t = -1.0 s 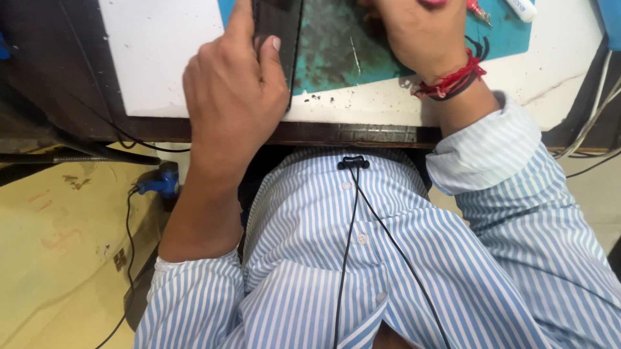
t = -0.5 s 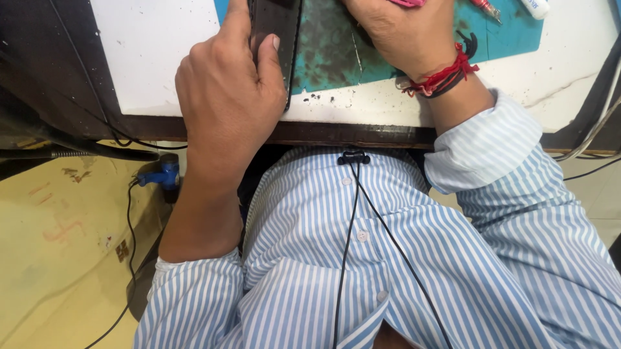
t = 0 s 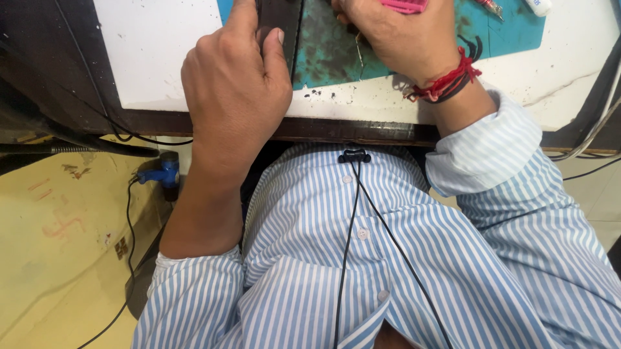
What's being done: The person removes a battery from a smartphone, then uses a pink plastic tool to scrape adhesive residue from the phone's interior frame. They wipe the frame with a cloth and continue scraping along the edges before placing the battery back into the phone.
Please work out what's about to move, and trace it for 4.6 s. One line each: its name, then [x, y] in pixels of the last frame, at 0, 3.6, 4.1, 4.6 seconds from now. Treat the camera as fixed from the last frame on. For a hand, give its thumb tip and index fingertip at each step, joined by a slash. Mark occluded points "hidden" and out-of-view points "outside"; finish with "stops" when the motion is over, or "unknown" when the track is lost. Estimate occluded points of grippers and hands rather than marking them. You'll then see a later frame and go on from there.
black smartphone frame: [278, 15] [291, 34] stops
pink plastic cutter tool: [403, 6] [366, 47] [371, 50] [376, 52]
left hand: [273, 31]/[259, 15] [270, 26]/[266, 36] stops
right hand: [350, 1]/[341, 8] [344, 42]/[336, 27] unknown

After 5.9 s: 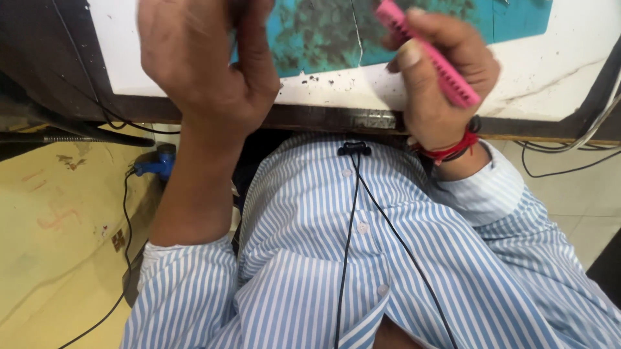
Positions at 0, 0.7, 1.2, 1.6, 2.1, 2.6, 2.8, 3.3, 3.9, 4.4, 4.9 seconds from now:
black smartphone frame: [236, 19] [287, 14] [355, 69] [342, 58] [300, 24] [346, 77] [349, 84] [314, 15] [332, 7] [320, 25] [320, 25]
pink plastic cutter tool: [427, 53] [447, 9] stops
green-backed phone display panel: hidden hidden hidden hidden hidden hidden hidden hidden hidden [345, 49] [343, 95]
small red Aurora sticker: hidden hidden hidden hidden hidden hidden hidden hidden hidden outside [354, 63]
left hand: [253, 3]/[253, 1] [262, 34]/[266, 5] [322, 99]/[317, 68] [311, 76]/[314, 45] [238, 118]/outside [275, 90]/[382, 58] [281, 88]/[382, 62] [332, 35]/[354, 10] [346, 69]/[347, 17] [334, 64]/[350, 42] [353, 91]/[364, 76]
right hand: [404, 50]/[408, 21] [325, 14]/[341, 18] outside/[367, 23] outside/[440, 23] [413, 23]/[391, 40] outside outside outside outside [363, 54]/outside [383, 58]/[388, 37]

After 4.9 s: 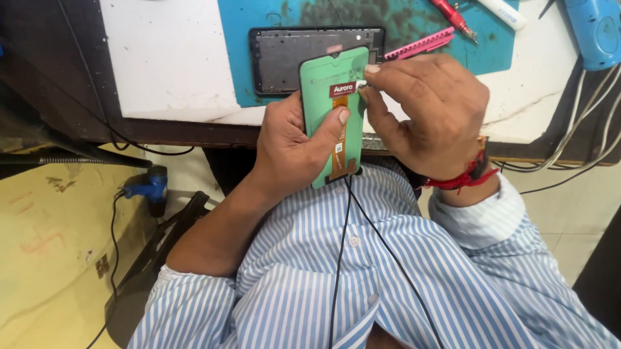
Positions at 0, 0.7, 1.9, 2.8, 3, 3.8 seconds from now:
green-backed phone display panel: [333, 116] [340, 114] [351, 106] [309, 90] [307, 85] [300, 87]
small red Aurora sticker: [343, 89] [346, 97] [359, 107] [468, 68] stops
small white cloth: hidden hidden hidden [531, 26] [428, 116] [374, 116]
left hand: [342, 113]/[352, 100] [348, 115]/[353, 99] [356, 122]/[357, 87] [311, 81]/[327, 69] [310, 77]/[324, 67] [308, 74]/[322, 65]
right hand: [367, 86]/[371, 69] [369, 107]/[376, 91] [373, 105]/[397, 86] [505, 65]/[508, 44] [410, 115]/[417, 84] [344, 168]/[345, 146]

